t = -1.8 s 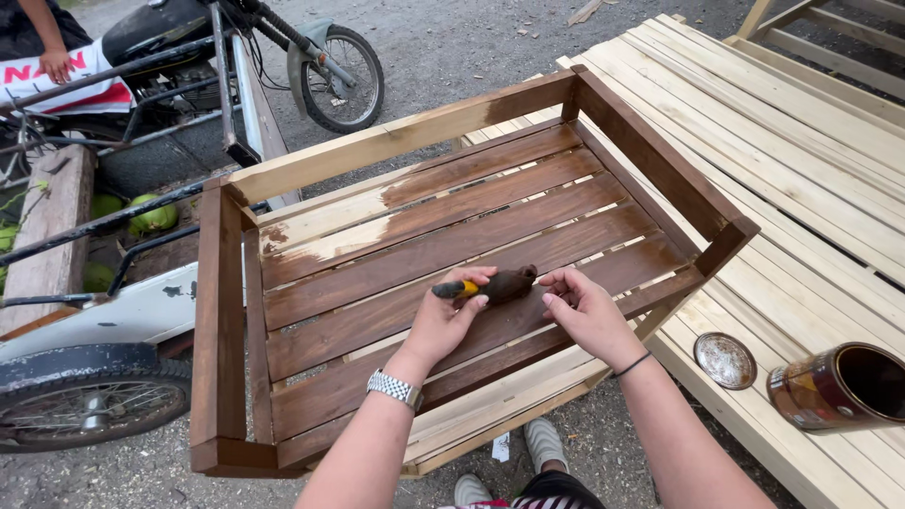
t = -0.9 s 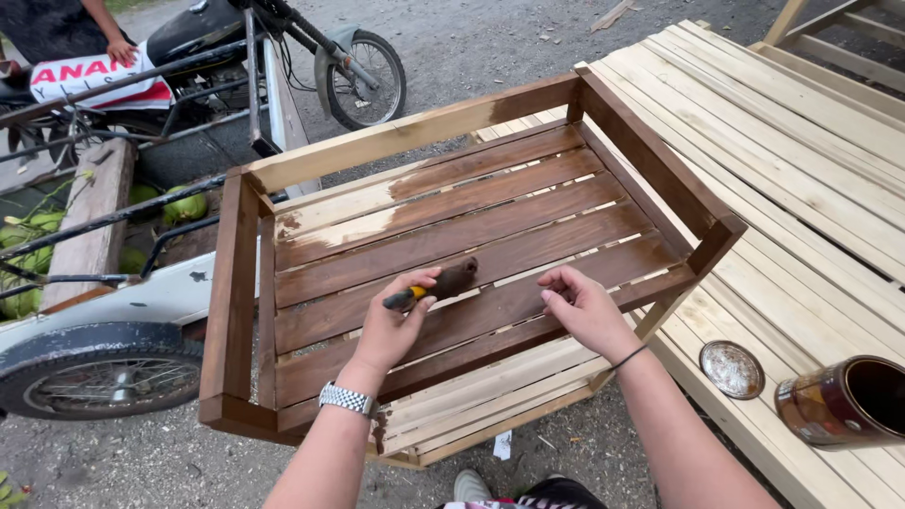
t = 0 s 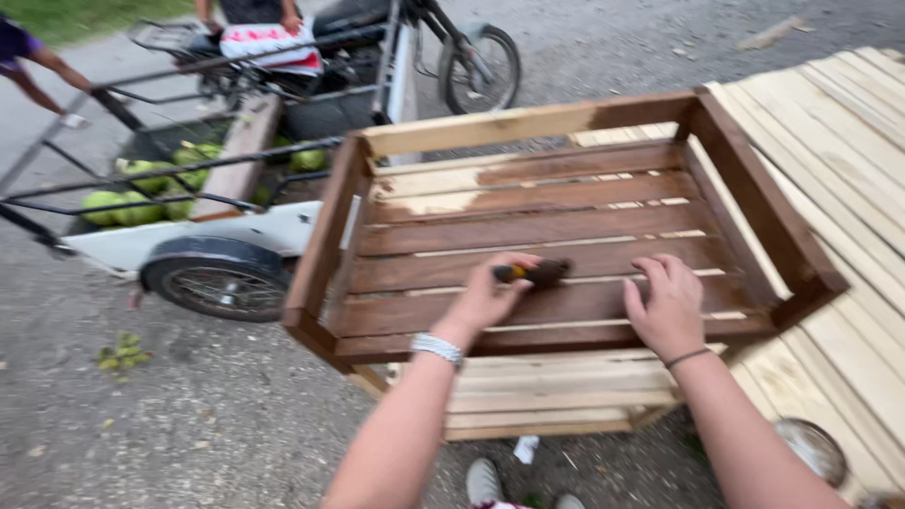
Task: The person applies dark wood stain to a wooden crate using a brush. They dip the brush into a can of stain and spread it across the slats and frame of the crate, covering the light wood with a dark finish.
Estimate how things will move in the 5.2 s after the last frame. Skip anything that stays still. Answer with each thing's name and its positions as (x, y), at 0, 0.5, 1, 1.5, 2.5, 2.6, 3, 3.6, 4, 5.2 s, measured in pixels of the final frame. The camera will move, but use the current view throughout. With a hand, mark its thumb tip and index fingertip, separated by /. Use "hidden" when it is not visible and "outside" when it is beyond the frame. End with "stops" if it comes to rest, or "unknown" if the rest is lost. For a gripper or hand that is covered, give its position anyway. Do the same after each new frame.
cloth-wrapped brush with yellow and black handle: (532, 271) (533, 305) (528, 303) (514, 307) (657, 291) (675, 288) (723, 282) (598, 323) (576, 310) (591, 299)
left hand: (525, 284)/(527, 268) (532, 316)/(535, 299) (524, 315)/(534, 300) (512, 317)/(519, 298) (661, 307)/(677, 275) (662, 305)/(681, 259) (587, 288)/(575, 238) (446, 286)/(450, 274) (453, 295)/(459, 282) (459, 301)/(466, 289)
right hand: (626, 284)/(635, 263) (652, 303)/(662, 277) (634, 310)/(640, 283) (654, 319)/(660, 295) (680, 313)/(701, 272) (658, 301)/(682, 253) (694, 280)/(722, 290) (581, 312)/(584, 316) (563, 312)/(573, 314) (582, 287)/(594, 301)

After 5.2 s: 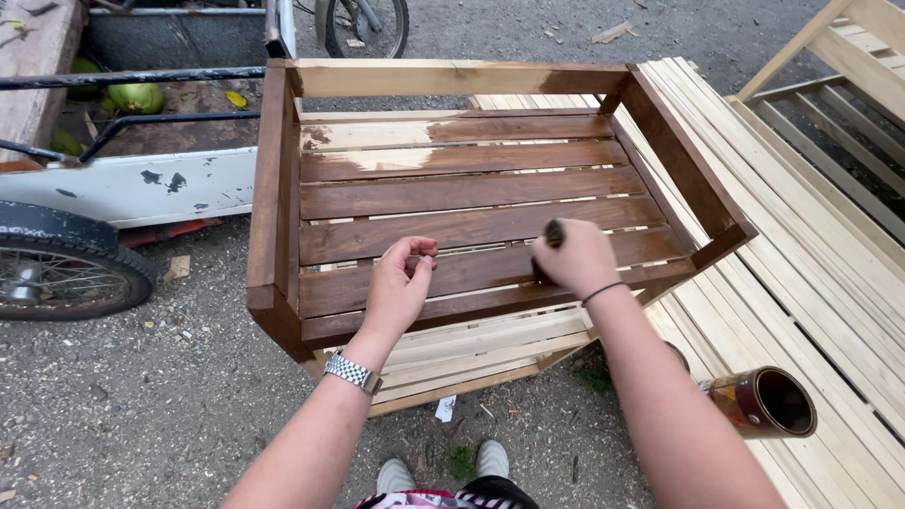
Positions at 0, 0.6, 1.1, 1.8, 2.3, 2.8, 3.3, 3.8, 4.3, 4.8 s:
cloth-wrapped brush with yellow and black handle: (549, 250) (594, 256) (500, 270) (514, 271) (534, 264) (526, 251) (570, 252) (490, 262) (655, 242) (557, 287)
left hand: (427, 259)/(432, 246) (443, 267)/(449, 254) (424, 259)/(429, 246) (434, 254)/(439, 241) (445, 249)/(448, 236) (447, 256)/(449, 240) (458, 256)/(459, 241) (444, 251)/(448, 237) (461, 245)/(461, 233) (476, 247)/(479, 235)
right hand: (542, 239)/(550, 251) (593, 239)/(593, 245) (496, 259)/(497, 265) (508, 258)/(507, 264) (540, 248)/(536, 257) (527, 232)/(530, 243) (565, 233)/(570, 247) (481, 251)/(483, 263) (648, 230)/(651, 237) (548, 277)/(548, 272)

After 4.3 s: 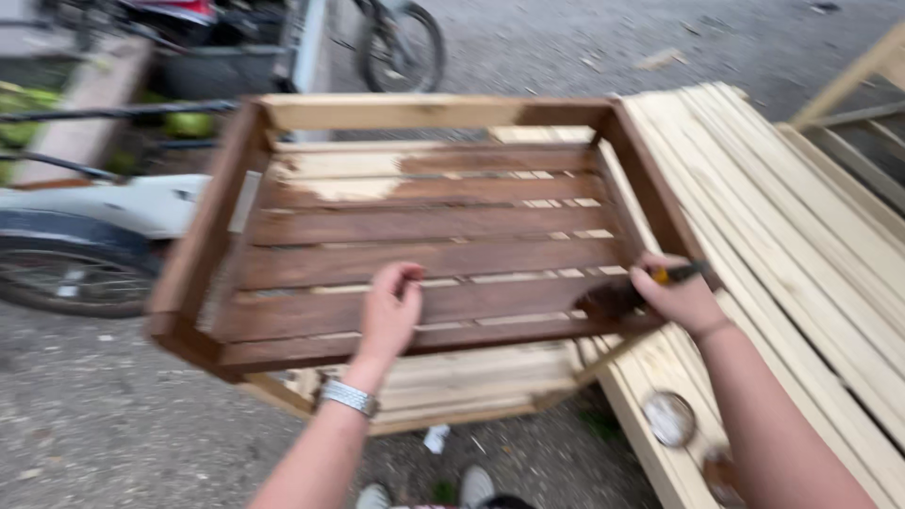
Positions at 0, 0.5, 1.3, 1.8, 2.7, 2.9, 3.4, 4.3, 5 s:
cloth-wrapped brush with yellow and black handle: (636, 288) (504, 333) (432, 267) (601, 233) (473, 250) (310, 232) (495, 233) (356, 244) (271, 192)
left hand: (415, 281)/(417, 268) (433, 283)/(438, 270) (378, 258)/(382, 246) (361, 250)/(368, 238) (315, 226)/(324, 216) (261, 203)/(279, 192) (197, 206)/(225, 195) (162, 229)/(170, 219) (214, 233)/(221, 221)
right hand: (629, 274)/(634, 282) (494, 321)/(498, 315) (414, 255)/(421, 258) (603, 230)/(603, 229) (481, 250)/(480, 250) (299, 230)/(296, 228) (481, 210)/(490, 219) (339, 227)/(347, 231) (243, 174)/(257, 186)

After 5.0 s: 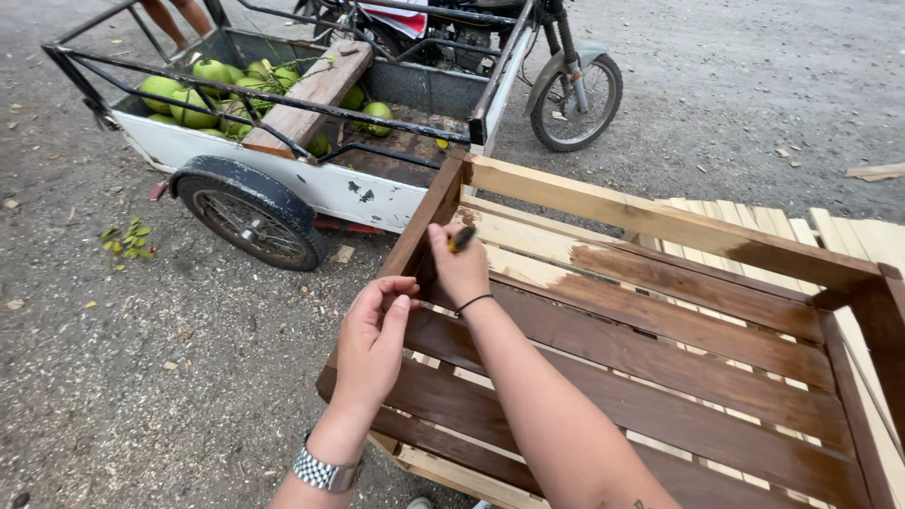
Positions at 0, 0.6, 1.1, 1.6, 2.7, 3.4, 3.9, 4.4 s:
cloth-wrapped brush with yellow and black handle: (450, 249) (646, 332) (827, 383) (646, 323) (632, 287) (454, 220) (535, 258) (789, 336)
left hand: (403, 298)/(411, 285) (479, 298)/(486, 290) (540, 314)/(548, 308) (510, 306)/(516, 301) (486, 301)/(490, 293) (443, 319)/(447, 312) (473, 313)/(478, 307) (540, 308)/(546, 302)
right hand: (432, 227)/(438, 238) (647, 311)/(641, 320) (809, 354)/(820, 369) (656, 327)/(655, 326) (630, 269)/(634, 273) (449, 217)/(454, 218) (537, 237)/(538, 243) (783, 313)/(787, 322)

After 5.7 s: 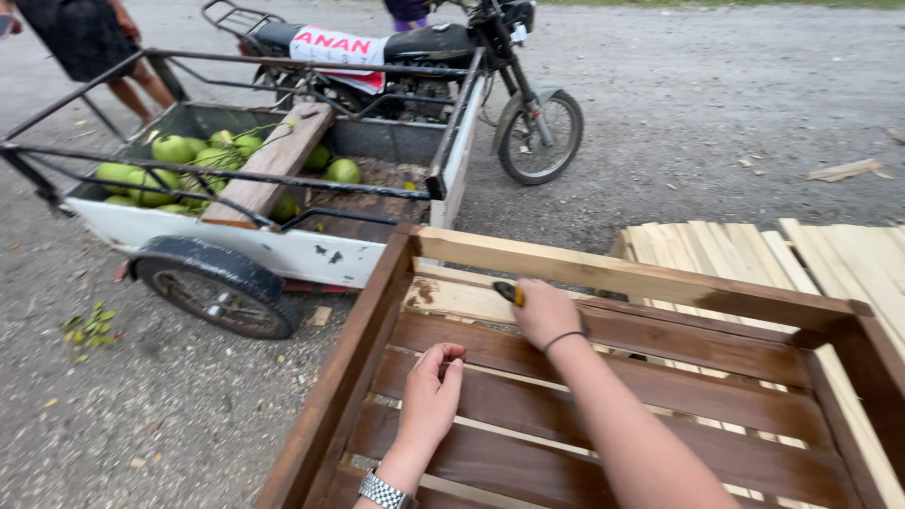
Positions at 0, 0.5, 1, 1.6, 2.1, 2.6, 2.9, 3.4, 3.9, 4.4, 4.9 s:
cloth-wrapped brush with yellow and black handle: (515, 296) (445, 264) (520, 300) (509, 300) (447, 298) (642, 342) (703, 434) outside outside outside outside
left hand: (457, 362)/(460, 354) (431, 384)/(433, 375) (463, 374)/(467, 366) (456, 376)/(460, 367) (431, 384)/(436, 376) (512, 399)/(518, 392) (577, 445)/(585, 438) outside outside outside outside
right hand: (516, 302)/(522, 297) (442, 243)/(438, 254) (515, 288)/(524, 291) (510, 303)/(509, 294) (446, 282)/(450, 284) (638, 322)/(647, 324) (733, 435)/(717, 418) outside outside outside outside

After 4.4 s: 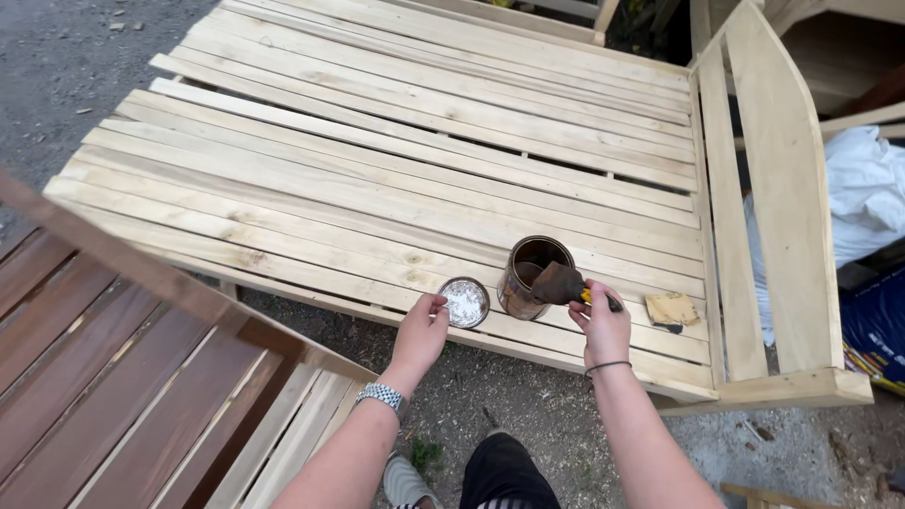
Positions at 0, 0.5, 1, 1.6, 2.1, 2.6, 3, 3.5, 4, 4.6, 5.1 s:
cloth-wrapped brush with yellow and black handle: (574, 288) (576, 261) (529, 275) (518, 287) (523, 281) (536, 278) (525, 274) (534, 275) (538, 272) (534, 263) (493, 282)
left hand: (444, 312)/(443, 304) (481, 275)/(474, 270) (459, 327)/(452, 326) (456, 353)/(450, 353) (463, 352)/(459, 351) (460, 352)/(457, 351) (453, 360)/(449, 359) (445, 364)/(441, 363) unknown
right hand: (596, 284)/(586, 281) (579, 253)/(577, 251) (525, 273)/(524, 266) (523, 275)/(518, 278) (536, 274)/(529, 273) (548, 272)/(543, 271) (537, 264)/(530, 265) (548, 266)/(543, 267) (549, 268)/(543, 264) (533, 265)/(527, 249) (519, 236)/(496, 251)

